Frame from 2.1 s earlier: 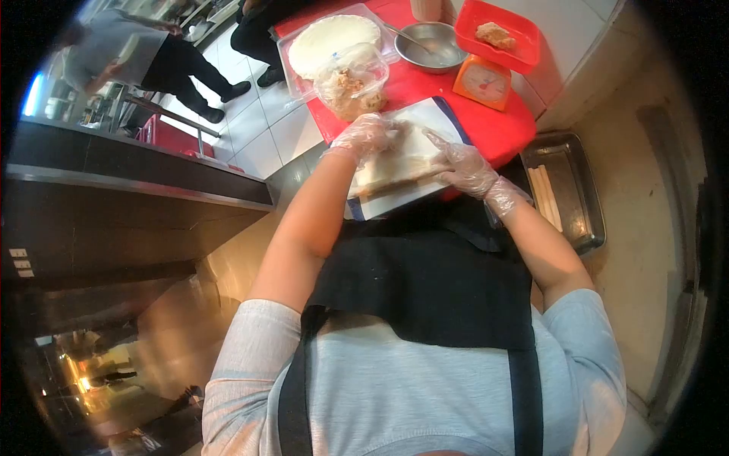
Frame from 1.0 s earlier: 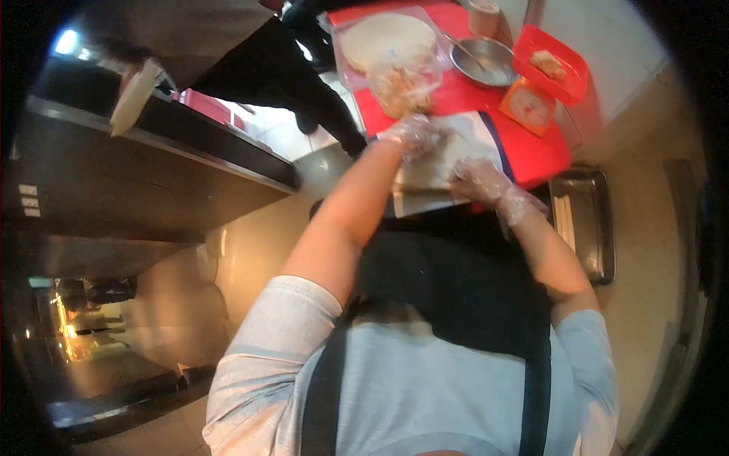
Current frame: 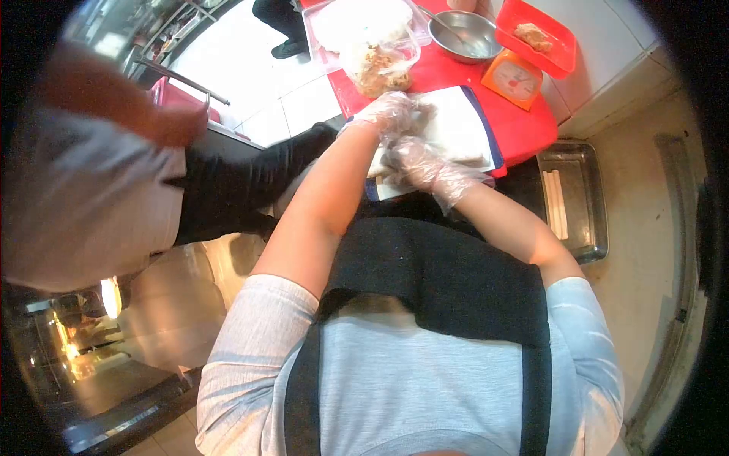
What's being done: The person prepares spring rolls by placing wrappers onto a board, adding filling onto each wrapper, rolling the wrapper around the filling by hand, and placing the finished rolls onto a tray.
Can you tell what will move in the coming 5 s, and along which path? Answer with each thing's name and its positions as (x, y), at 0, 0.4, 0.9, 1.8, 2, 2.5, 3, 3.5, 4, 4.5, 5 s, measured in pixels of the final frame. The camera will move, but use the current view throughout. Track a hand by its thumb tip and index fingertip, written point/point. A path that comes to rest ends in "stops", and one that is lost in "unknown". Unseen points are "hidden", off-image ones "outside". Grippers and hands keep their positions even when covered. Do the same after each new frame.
spring roll wrapper with filling: (433, 161) (432, 159) (425, 162) (413, 161) (406, 163) (414, 161) (411, 153) (415, 143) (420, 136) (420, 132) (419, 154)
left hand: (410, 122)/(409, 115) (413, 121)/(414, 116) (440, 173)/(424, 166) (387, 177)/(385, 176) (380, 169)/(381, 167) (405, 170)/(408, 163) (400, 160)/(401, 156) (404, 149)/(407, 145) (408, 145)/(407, 141) (407, 141)/(407, 138) (396, 168)/(398, 158)
right hand: (389, 175)/(391, 168) (371, 174)/(371, 168) (437, 168)/(443, 160) (457, 164)/(452, 153) (436, 162)/(430, 150) (426, 163)/(422, 153) (422, 155)/(421, 147) (425, 152)/(426, 143) (424, 145)/(427, 143) (441, 140)/(432, 126) (454, 158)/(445, 145)

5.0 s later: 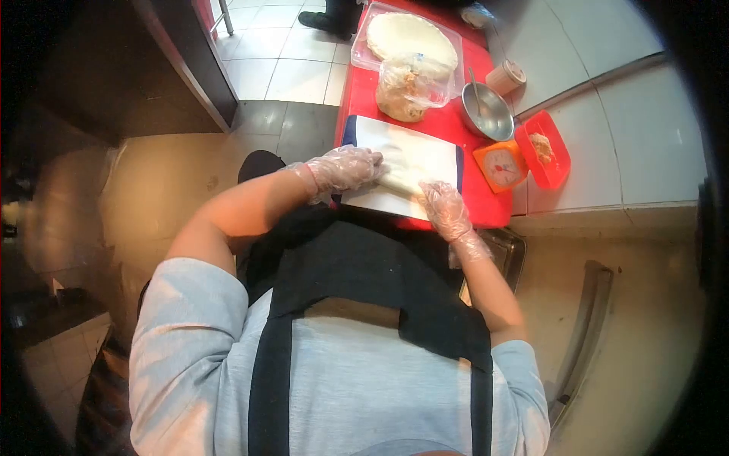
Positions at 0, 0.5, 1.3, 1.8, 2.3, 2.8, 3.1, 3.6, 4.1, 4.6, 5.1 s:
spring roll wrapper with filling: (398, 181) (406, 181) (404, 183) (385, 180) (401, 173) (412, 173) (412, 171) (409, 168) (407, 169) (396, 165) (392, 167)
left hand: (373, 183)/(379, 175) (394, 190)/(404, 183) (392, 190)/(392, 185) (357, 171)/(364, 160) (392, 176)/(387, 174) (405, 176)/(405, 172) (398, 182)/(407, 172) (399, 198)/(412, 168) (400, 197)/(411, 168) (396, 194)/(412, 172) (396, 189)/(409, 169)
right hand: (423, 200)/(422, 186) (424, 142)/(424, 131) (436, 167)/(439, 157) (408, 193)/(405, 183) (408, 186)/(409, 181) (416, 179)/(414, 175) (421, 174)/(420, 160) (464, 81)/(476, 87) (466, 92)/(486, 84) (401, 161)/(400, 140) (381, 159)/(373, 140)

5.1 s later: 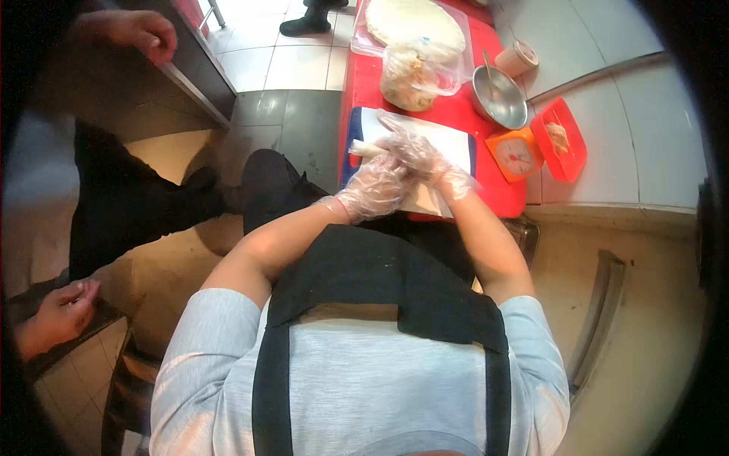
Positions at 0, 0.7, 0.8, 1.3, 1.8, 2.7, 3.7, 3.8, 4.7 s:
spring roll wrapper with filling: (401, 163) (406, 163) (411, 162) (407, 159) (411, 164) (421, 145) (439, 142) (443, 146) (450, 173)
left hand: (407, 188)/(420, 166) (406, 190)/(418, 168) (404, 190)/(418, 169) (405, 194)/(418, 171) (385, 164)/(386, 158) (409, 139)/(412, 135) (449, 82)/(454, 97) (465, 105)/(461, 105) (482, 127)/(473, 142)
right hand: (389, 155)/(380, 134) (410, 113)/(400, 130) (448, 122)/(436, 141) (436, 111)/(420, 123) (430, 177)/(436, 172) (437, 145)/(441, 144) (470, 161)/(447, 161) (440, 184)/(417, 185) (432, 191)/(414, 177)

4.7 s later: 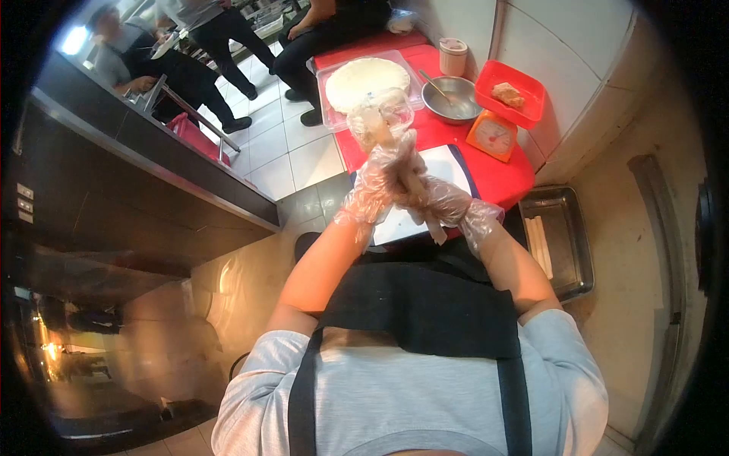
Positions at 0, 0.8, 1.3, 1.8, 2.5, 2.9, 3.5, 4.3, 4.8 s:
spring roll wrapper with filling: (408, 178) (404, 158) (420, 164) (412, 164) (417, 166) (414, 168) (425, 148) (415, 167) (416, 170)
left hand: (403, 132)/(410, 146) (412, 152)/(414, 162) (434, 175)/(427, 154) (418, 171)/(415, 147) (413, 191)/(423, 180) (420, 189)/(420, 179) (421, 201)/(404, 198) (418, 155)/(415, 156) (428, 180)/(430, 166)
right hand: (399, 197)/(393, 197) (428, 160)/(426, 149) (401, 171)/(398, 164) (390, 171)/(386, 164) (407, 198)/(389, 172) (390, 209)/(378, 170) (393, 164)/(399, 157) (414, 217)/(406, 221) (405, 175)/(392, 141)

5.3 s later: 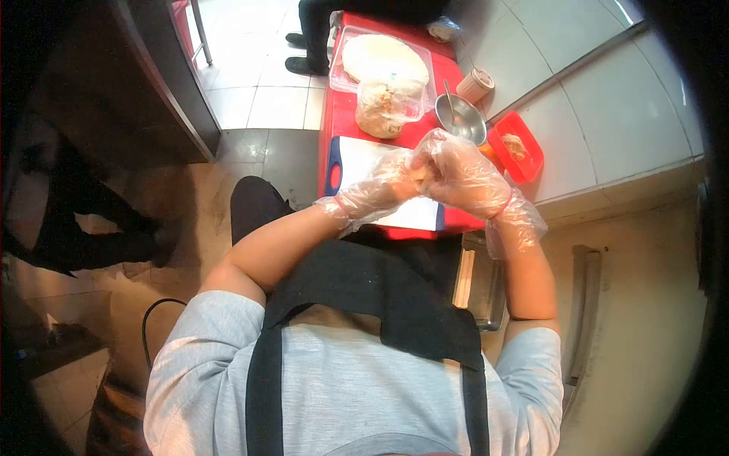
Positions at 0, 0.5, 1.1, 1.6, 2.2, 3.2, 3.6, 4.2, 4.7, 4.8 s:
spring roll wrapper with filling: (419, 176) (418, 169) (416, 167) (417, 168) (398, 154) (397, 178) (401, 185) (390, 184) (492, 278) (486, 278)
left hand: (435, 189)/(437, 173) (441, 182)/(444, 161) (436, 181)/(443, 169) (425, 185)/(435, 180) (422, 169)/(423, 157) (338, 139)/(332, 137) (386, 189)/(384, 179) (374, 181)/(385, 173) (384, 188)/(389, 174) (383, 194)/(386, 180)
right hand: (422, 174)/(426, 169) (421, 165)/(420, 158) (421, 167)/(419, 155) (420, 183)/(416, 161) (446, 163)/(426, 138) (469, 186)/(475, 167) (408, 200)/(412, 187) (390, 195)/(396, 184) (488, 266)/(491, 267) (481, 269)/(486, 268)

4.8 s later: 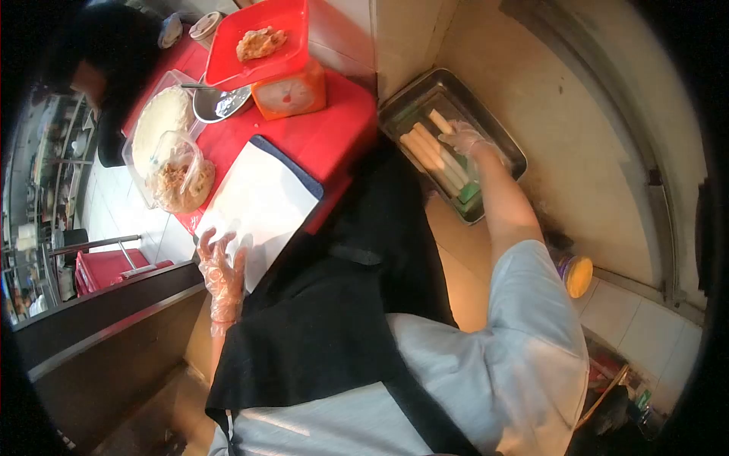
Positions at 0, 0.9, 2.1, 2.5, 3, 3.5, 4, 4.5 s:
spring roll wrapper with filling: (454, 137) (441, 151) hidden hidden hidden hidden hidden hidden
round white spring roll wrapper: (162, 124) (162, 124) (162, 124) (157, 132) (155, 134) (145, 146) (151, 136) (133, 148)
left hand: (242, 247)/(231, 236) (245, 248)/(230, 232) (220, 230)/(203, 209) stops
right hand: (438, 137)/(447, 125) (436, 145)/(441, 129) (144, 184)/(146, 163) (154, 169)/(157, 159) (158, 163)/(160, 152) (153, 171)/(156, 159) (158, 149)/(164, 136) (90, 97)/(93, 92)

